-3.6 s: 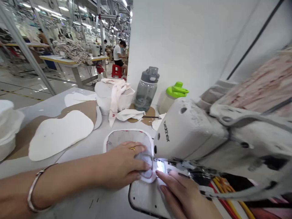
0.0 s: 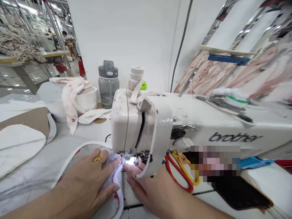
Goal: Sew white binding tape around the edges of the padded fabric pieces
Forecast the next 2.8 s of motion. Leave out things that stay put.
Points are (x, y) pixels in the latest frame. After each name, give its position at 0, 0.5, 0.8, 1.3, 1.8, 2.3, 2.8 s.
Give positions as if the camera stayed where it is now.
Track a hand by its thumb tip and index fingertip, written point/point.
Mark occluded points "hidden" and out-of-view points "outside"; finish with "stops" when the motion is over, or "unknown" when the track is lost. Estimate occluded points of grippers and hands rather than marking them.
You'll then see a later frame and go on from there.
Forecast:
grey padded fabric piece: (91, 179) (106, 185) (111, 188) (115, 190) (113, 196) (104, 182) (106, 171)
left hand: (114, 182)/(120, 161) (106, 180)/(118, 170) (111, 189)/(120, 168) (119, 183)/(122, 166) (113, 165)/(118, 161) (104, 208)/(119, 183) (98, 196)/(117, 178)
right hand: (130, 176)/(130, 176) (128, 186)/(125, 178) (129, 186)/(125, 180) (134, 176)/(131, 176) (136, 174)/(135, 175) (138, 170)/(138, 173) (135, 176)/(134, 176)

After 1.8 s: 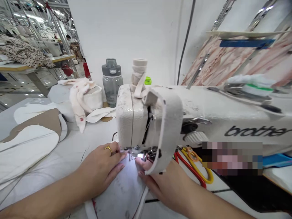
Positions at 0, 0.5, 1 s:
grey padded fabric piece: (121, 192) (112, 179) (113, 168)
left hand: (120, 162)/(124, 159) (113, 203)/(127, 180) (107, 192)/(124, 174)

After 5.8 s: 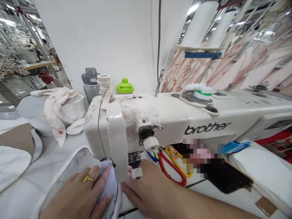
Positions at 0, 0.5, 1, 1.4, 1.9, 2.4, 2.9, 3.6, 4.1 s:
grey padded fabric piece: (84, 182) (85, 178) (85, 169) (82, 168) (78, 174) (78, 185) (80, 186) (90, 192) (91, 192)
left hand: (102, 194)/(109, 173) (105, 179)/(109, 166) unknown
right hand: (123, 186)/(129, 188) (122, 186)/(127, 189) (122, 188)/(126, 186) (122, 184)/(120, 175) (123, 185)/(128, 184) (123, 185)/(131, 189) (124, 187)/(130, 190) (125, 184)/(129, 190) (124, 181)/(127, 180)

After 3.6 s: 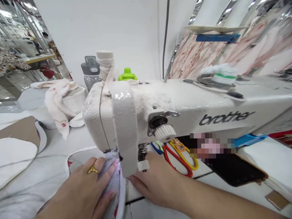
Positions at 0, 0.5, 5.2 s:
grey padded fabric piece: (96, 182) (96, 182) (40, 198)
left hand: (109, 187)/(116, 165) (114, 179)/(114, 164) unknown
right hand: (129, 175)/(133, 180) (129, 172)/(131, 171) outside/(246, 206)

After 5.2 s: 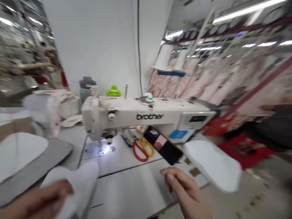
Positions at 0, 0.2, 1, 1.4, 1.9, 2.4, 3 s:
white padding piece: hidden hidden (77, 208) (80, 207) (84, 200) (87, 199) (89, 201)
white fabric panel: (212, 163) (207, 162) (98, 195) (76, 211) (80, 201) (84, 198) (85, 199)
right hand: (178, 168)/(170, 170) (218, 153)/(214, 154) outside (115, 192)/(116, 199) (114, 189)/(113, 195) (119, 194)/(118, 201) (113, 176)/(112, 182)

